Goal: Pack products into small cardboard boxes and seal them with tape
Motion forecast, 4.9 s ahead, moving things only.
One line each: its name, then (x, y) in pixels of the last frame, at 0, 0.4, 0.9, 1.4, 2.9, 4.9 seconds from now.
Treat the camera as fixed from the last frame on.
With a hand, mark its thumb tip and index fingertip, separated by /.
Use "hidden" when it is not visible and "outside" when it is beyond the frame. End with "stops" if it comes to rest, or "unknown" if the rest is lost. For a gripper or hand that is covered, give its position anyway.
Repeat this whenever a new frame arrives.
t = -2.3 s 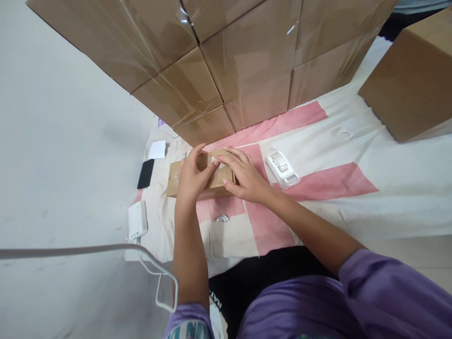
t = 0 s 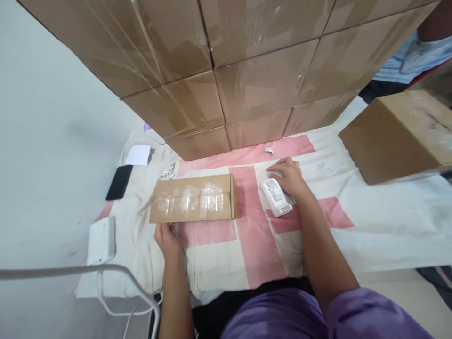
small taped cardboard box: (193, 199) (204, 199) (217, 203) (214, 206) (210, 201) hidden
left hand: (167, 220)/(172, 224) (171, 221)/(176, 219) (167, 195)/(163, 191) (140, 204)/(148, 205) (187, 194)/(178, 180) (211, 201)/(205, 206)
right hand: (270, 174)/(267, 172) (274, 164)/(271, 164) (252, 193)/(241, 178) (251, 194)/(245, 178) (259, 195)/(256, 199) unknown

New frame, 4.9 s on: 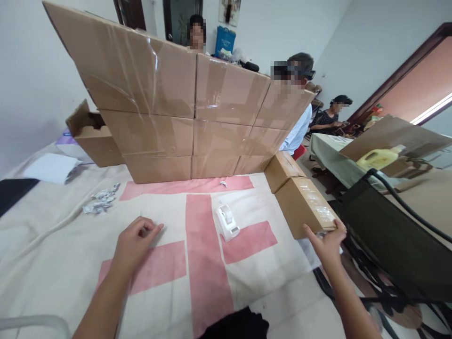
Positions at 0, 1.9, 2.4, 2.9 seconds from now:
small cardboard box with flaps: (95, 137) (23, 99) (111, 183) (194, 263)
purple tissue pack: (69, 144) outside (63, 153) (174, 202)
left hand: (162, 225)/(152, 233) outside/(16, 133) unknown

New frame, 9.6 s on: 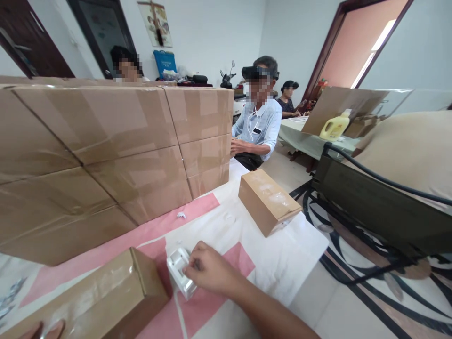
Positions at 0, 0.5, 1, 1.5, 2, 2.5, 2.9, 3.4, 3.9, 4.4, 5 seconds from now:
right hand: (186, 273)/(191, 273) (187, 273)/(193, 279) (193, 276)/(195, 280) (182, 290)/(194, 296) (186, 300)/(200, 323) (184, 299)/(189, 323) (187, 295)/(187, 312) (186, 292)/(186, 310) (188, 294)/(187, 312) (191, 302)/(197, 337) (190, 295)/(193, 319)

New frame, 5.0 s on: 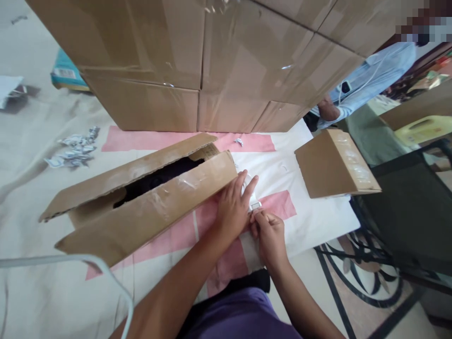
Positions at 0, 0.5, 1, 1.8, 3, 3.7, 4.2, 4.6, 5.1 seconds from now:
small cardboard box with flaps: (145, 198) (145, 198) (145, 198) (145, 198) (164, 195) (157, 185) (172, 180) (169, 176) (168, 177)
strip of clear tape: hidden hidden (254, 212) (256, 215) (166, 172) (177, 166) (190, 171) (191, 172) (188, 168)
left hand: (254, 200)/(255, 177) (248, 200)/(255, 178) (253, 201)/(253, 177) (255, 206)/(254, 177) (122, 139)/(132, 178) (154, 138)/(136, 137) (182, 153)/(175, 113) (184, 149)/(170, 94) (176, 141)/(169, 95)
right hand: (254, 210)/(255, 226) (254, 209)/(256, 231) (257, 212)/(257, 229) (261, 220)/(263, 243) (206, 171)/(199, 146) (202, 178)/(197, 153) (202, 179)/(199, 154) (215, 174)/(200, 152) (214, 174)/(201, 155)

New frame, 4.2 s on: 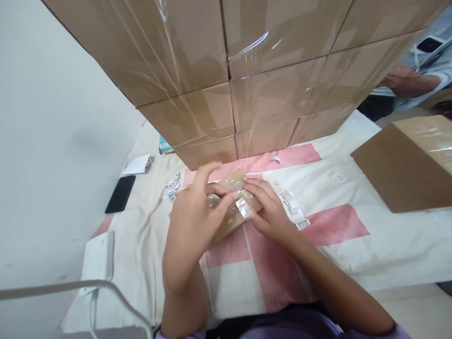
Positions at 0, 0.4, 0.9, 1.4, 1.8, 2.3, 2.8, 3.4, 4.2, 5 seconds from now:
small cardboard box with flaps: (226, 207) (224, 205) (223, 205) (223, 204) (219, 205) (217, 204) (214, 203) (217, 209) stops
left hand: (230, 192)/(222, 169) (230, 187)/(218, 155) (225, 184)/(217, 156) (229, 185)/(221, 156) (236, 199)/(231, 162) (240, 196)/(228, 165) (236, 192)/(230, 168) (227, 182)/(232, 170) (164, 198)/(162, 197) (168, 191)/(167, 179)
right hand: (246, 204)/(241, 187) (255, 200)/(241, 186) (254, 200)/(242, 187) (253, 201)/(242, 187) (253, 201)/(242, 187) (255, 203)/(241, 202) (251, 211)/(243, 205) (250, 219)/(246, 217) (250, 210)/(243, 205) (250, 210)/(243, 205)

